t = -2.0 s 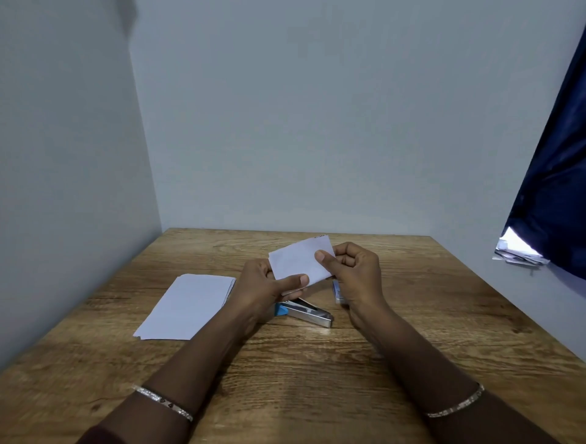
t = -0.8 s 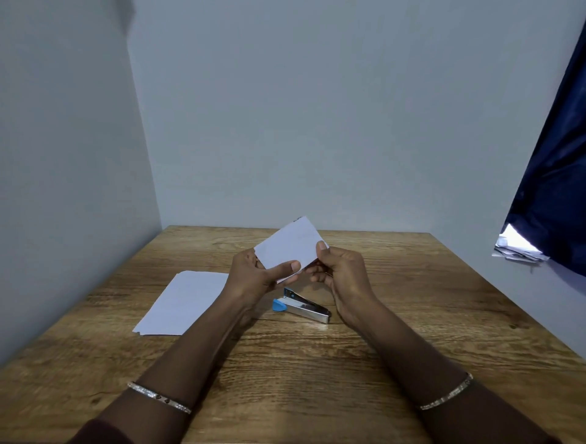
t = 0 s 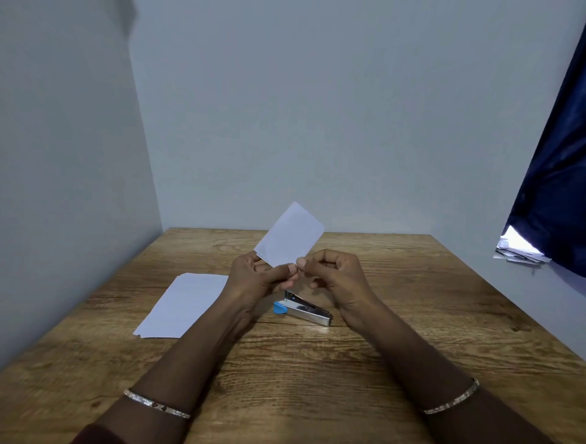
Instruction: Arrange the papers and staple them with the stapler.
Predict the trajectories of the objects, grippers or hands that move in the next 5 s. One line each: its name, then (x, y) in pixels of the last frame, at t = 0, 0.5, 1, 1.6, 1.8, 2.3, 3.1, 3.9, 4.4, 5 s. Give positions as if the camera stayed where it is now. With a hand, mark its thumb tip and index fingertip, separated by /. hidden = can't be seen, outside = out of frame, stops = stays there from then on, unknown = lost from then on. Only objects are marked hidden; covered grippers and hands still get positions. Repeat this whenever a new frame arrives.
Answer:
small stack of white paper slips: (289, 236) (296, 244) (301, 245) (272, 237) (271, 235) (285, 229) (298, 234) (290, 236) (294, 240) (288, 240)
silver stapler with blue tip: (303, 310) (303, 310) (303, 310) (295, 303) (300, 294) (306, 268) (308, 275) (312, 269) (326, 270) (312, 286)
left hand: (296, 268)/(289, 259) (302, 275)/(295, 270) (301, 277)/(299, 280) (274, 253)/(271, 259) (271, 252)/(269, 259) (281, 248)/(280, 251) (287, 258)/(285, 256) (273, 246)/(279, 257) (287, 263)/(287, 252) (282, 260)/(285, 255)
right hand: (297, 260)/(300, 267) (314, 252)/(313, 257) (326, 245)/(324, 247) (278, 317)/(289, 300) (282, 304)/(289, 296) (293, 268)/(295, 250) (297, 267)/(293, 258) (307, 251)/(298, 255) (306, 259)/(307, 253) (293, 259)/(284, 272)

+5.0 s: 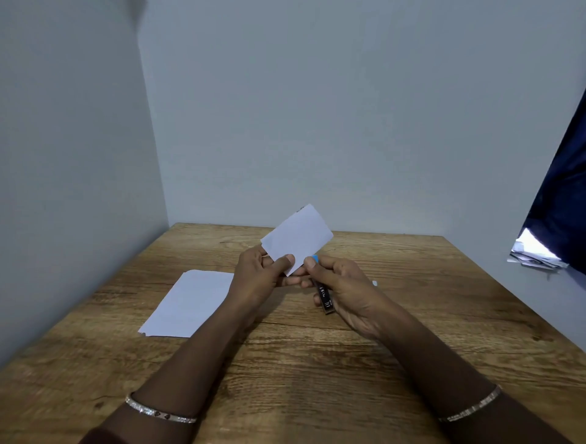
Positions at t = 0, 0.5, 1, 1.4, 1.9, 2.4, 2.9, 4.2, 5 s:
small stack of white paper slips: (298, 238) (306, 241) (308, 241) (312, 242) (305, 240) (307, 239) (311, 241) (296, 237) (308, 272)
silver stapler with blue tip: (322, 287) (322, 282) (323, 282) (326, 282) (328, 275) (328, 277) (330, 278) (297, 314) (297, 314)
left hand: (291, 259)/(295, 254) (296, 257)/(297, 249) (297, 257)/(297, 251) (302, 258)/(302, 253) (293, 256)/(294, 247) (293, 255)/(295, 247) (297, 256)/(298, 249) (277, 246)/(278, 232) (290, 251)/(290, 259)
right hand: (304, 258)/(294, 271) (309, 257)/(302, 258) (311, 259)/(304, 262) (312, 259)/(306, 260) (320, 253)/(312, 257) (319, 256)/(311, 264) (317, 256)/(313, 265) (268, 297)/(290, 289) (312, 257)/(311, 252)

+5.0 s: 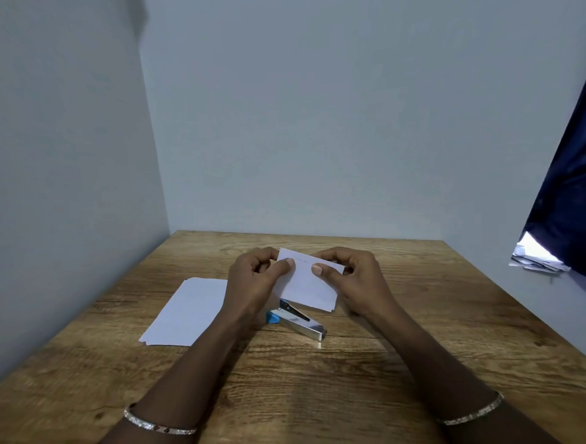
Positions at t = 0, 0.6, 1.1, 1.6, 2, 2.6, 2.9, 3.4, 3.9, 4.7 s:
small stack of white paper slips: (308, 279) (309, 276) (304, 283) (308, 278) (353, 255) (333, 264) (298, 290) (290, 301) (292, 300) (287, 302)
silver stapler with blue tip: (297, 321) (297, 321) (297, 321) (297, 321) (297, 321) (297, 315) (273, 262) (280, 272) (336, 273) (320, 288)
left hand: (290, 258)/(290, 266) (284, 258)/(294, 259) (301, 261)/(297, 266) (289, 252)/(299, 267) (306, 283)/(298, 275) (294, 316)/(304, 303) (272, 268)/(274, 253) (277, 274)/(277, 260) (298, 300)/(297, 278) (293, 306)/(294, 291)
right hand: (312, 264)/(311, 259) (321, 259)/(316, 248) (310, 267)/(310, 255) (316, 260)/(313, 260) (365, 238)/(366, 248) (345, 256)/(338, 245) (298, 291)/(290, 290) (308, 273)/(314, 242) (338, 270)/(344, 256) (315, 296)/(327, 303)

